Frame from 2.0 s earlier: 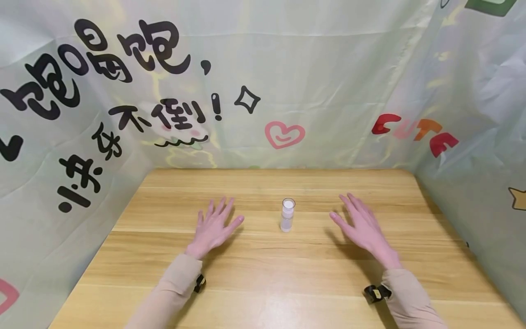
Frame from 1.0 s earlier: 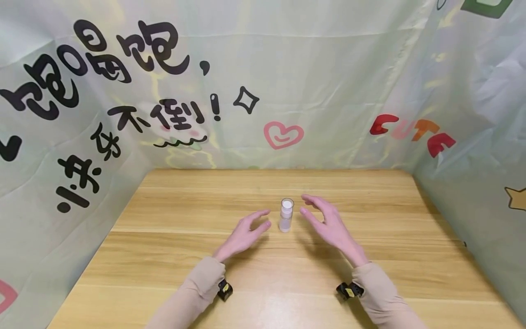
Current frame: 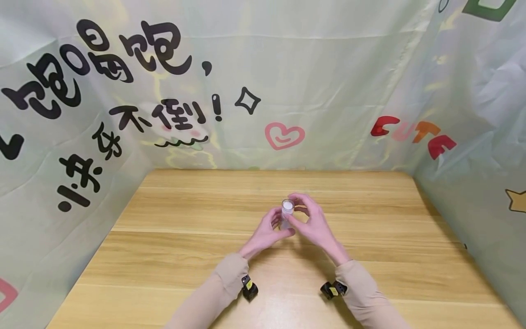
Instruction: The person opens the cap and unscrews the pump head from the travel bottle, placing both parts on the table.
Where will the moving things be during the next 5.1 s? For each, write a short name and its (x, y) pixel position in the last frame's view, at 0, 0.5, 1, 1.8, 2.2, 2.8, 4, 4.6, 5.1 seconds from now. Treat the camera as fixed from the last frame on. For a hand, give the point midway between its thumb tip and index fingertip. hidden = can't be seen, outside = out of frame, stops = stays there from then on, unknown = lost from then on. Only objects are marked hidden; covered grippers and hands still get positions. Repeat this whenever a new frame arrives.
clear plastic cap: (288, 207) (284, 211) (283, 212) (283, 212) (284, 212) (294, 200) (336, 196) (341, 208) (342, 214)
right hand: (291, 208) (288, 211) (285, 215) (285, 216) (285, 215) (297, 203) (339, 197) (345, 207) (345, 214)

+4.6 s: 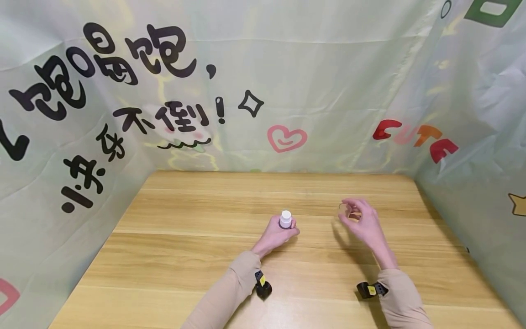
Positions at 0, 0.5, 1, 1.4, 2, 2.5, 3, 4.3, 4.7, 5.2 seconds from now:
right hand: (347, 210) (348, 217) (348, 219) (349, 220) (348, 219) (328, 212) (296, 217) (286, 221) stops

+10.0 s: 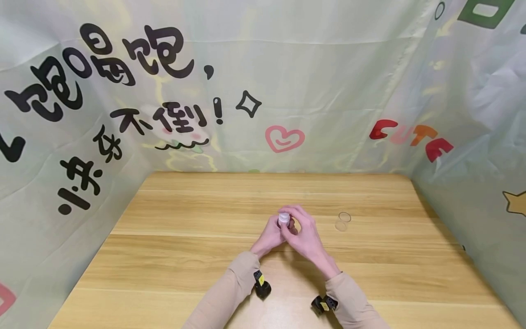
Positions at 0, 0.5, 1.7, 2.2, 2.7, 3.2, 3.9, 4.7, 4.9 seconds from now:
white pump head: (284, 218) (284, 217) (284, 216) (284, 218) (284, 216) (284, 217) (291, 210) (304, 208) (308, 210)
right hand: (284, 220) (285, 220) (284, 219) (284, 219) (283, 218) (285, 218) (294, 211) (305, 207) (307, 209)

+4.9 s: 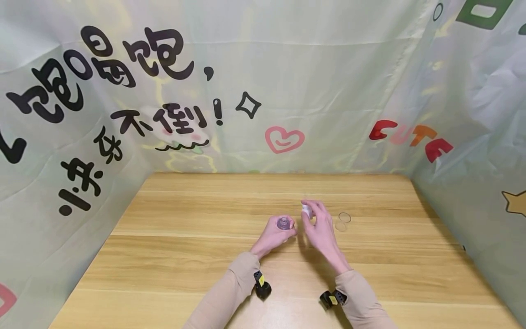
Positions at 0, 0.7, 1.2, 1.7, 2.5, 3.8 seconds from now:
white pump head: (307, 210) (308, 216) (308, 220) (308, 221) (308, 221) (313, 223)
right hand: (307, 209) (311, 215) (311, 218) (310, 221) (310, 219) (312, 212)

